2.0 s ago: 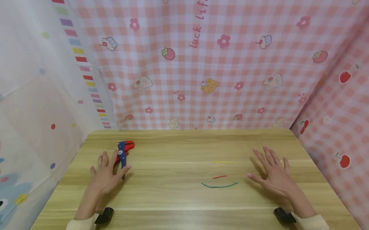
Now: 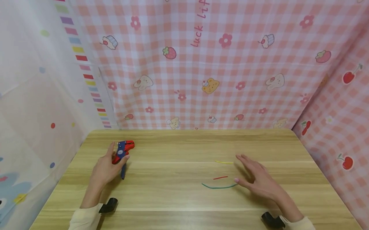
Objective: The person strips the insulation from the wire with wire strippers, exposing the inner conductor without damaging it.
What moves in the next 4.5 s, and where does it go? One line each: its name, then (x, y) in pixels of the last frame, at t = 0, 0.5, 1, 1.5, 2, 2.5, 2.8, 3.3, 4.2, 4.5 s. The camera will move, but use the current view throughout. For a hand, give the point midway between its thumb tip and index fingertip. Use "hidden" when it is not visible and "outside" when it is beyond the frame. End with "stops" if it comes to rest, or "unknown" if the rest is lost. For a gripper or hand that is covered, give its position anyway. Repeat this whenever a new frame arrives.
green wire: (220, 188) (220, 188) (220, 188) (220, 188) (220, 188) (220, 188) (209, 187) (208, 188) (208, 183) (209, 182)
left hand: (123, 147) (123, 146) (125, 148) (125, 150) (125, 152) (126, 152) (126, 152) (127, 152) (128, 161) (131, 160)
right hand: (233, 165) (229, 166) (225, 171) (219, 174) (213, 178) (209, 185) (209, 185) (210, 185) (211, 182) (211, 180)

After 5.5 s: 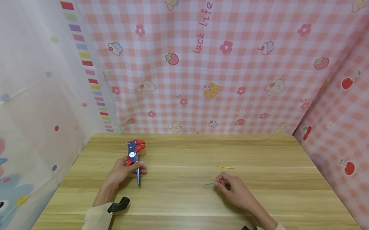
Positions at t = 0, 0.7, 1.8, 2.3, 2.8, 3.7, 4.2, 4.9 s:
red and blue wire stripper: (133, 156) (141, 158) (151, 161) (157, 162) (162, 162) (170, 167) (175, 170) (178, 171)
green wire: (211, 183) (212, 179) (213, 169) (214, 165) (213, 161) (212, 157) (210, 157) (207, 155)
left hand: (143, 159) (152, 161) (161, 164) (167, 166) (172, 167) (180, 172) (184, 176) (189, 177)
right hand: (212, 182) (214, 179) (214, 170) (215, 165) (215, 162) (212, 159) (211, 158) (209, 157)

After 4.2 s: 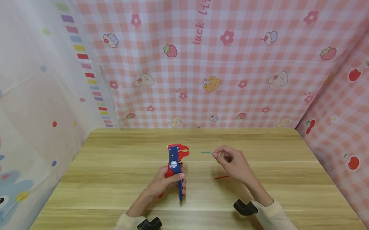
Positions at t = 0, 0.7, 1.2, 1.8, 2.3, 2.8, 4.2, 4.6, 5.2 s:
red and blue wire stripper: (174, 166) (178, 167) (179, 166) (180, 166) (182, 167) stops
left hand: (184, 171) (188, 173) (190, 172) (191, 172) (193, 174) (193, 174) (193, 177) (194, 175) (193, 179)

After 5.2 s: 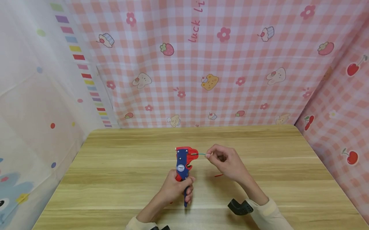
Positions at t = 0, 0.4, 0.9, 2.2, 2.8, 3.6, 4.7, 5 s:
red and blue wire stripper: (181, 169) (181, 169) (179, 168) (179, 166) (177, 165) (174, 163) (168, 159) (167, 159)
green wire: (202, 154) (198, 154) (200, 155) (199, 152) (201, 158) (203, 161) (213, 167) (216, 168)
left hand: (192, 177) (191, 178) (188, 177) (191, 172) (190, 171) (186, 169) (180, 165) (179, 164)
right hand: (204, 155) (203, 156) (203, 156) (207, 152) (210, 155) (214, 158) (222, 165) (225, 165)

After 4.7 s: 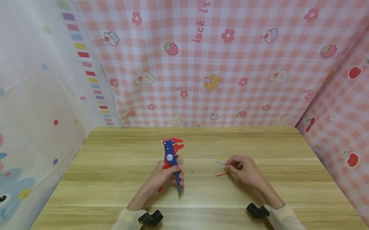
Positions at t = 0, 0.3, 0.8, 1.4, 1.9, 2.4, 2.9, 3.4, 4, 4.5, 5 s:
red and blue wire stripper: (170, 158) (169, 158) (169, 158) (170, 159) (171, 159) (173, 160) (174, 161) (174, 162) (178, 164) (179, 164) (180, 165)
green wire: (223, 164) (226, 165) (230, 165) (231, 166) (255, 171) stops
short red wire: (223, 174) (223, 174) (223, 174) (223, 174) (223, 174) (219, 176) (218, 172) (213, 166) (210, 159) (208, 157) (207, 154)
left hand: (182, 164) (181, 163) (180, 163) (181, 163) (183, 164) (184, 166) (184, 166) (185, 167) (188, 171) (189, 171) (191, 173)
right hand: (223, 165) (226, 165) (231, 164) (226, 164) (220, 169) (219, 173) (218, 170) (214, 165) (211, 160) (209, 158) (208, 154)

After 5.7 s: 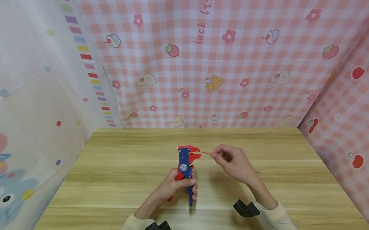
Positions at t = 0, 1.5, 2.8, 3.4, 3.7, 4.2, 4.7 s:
left hand: (194, 178) (198, 181) (196, 186) (199, 185) stops

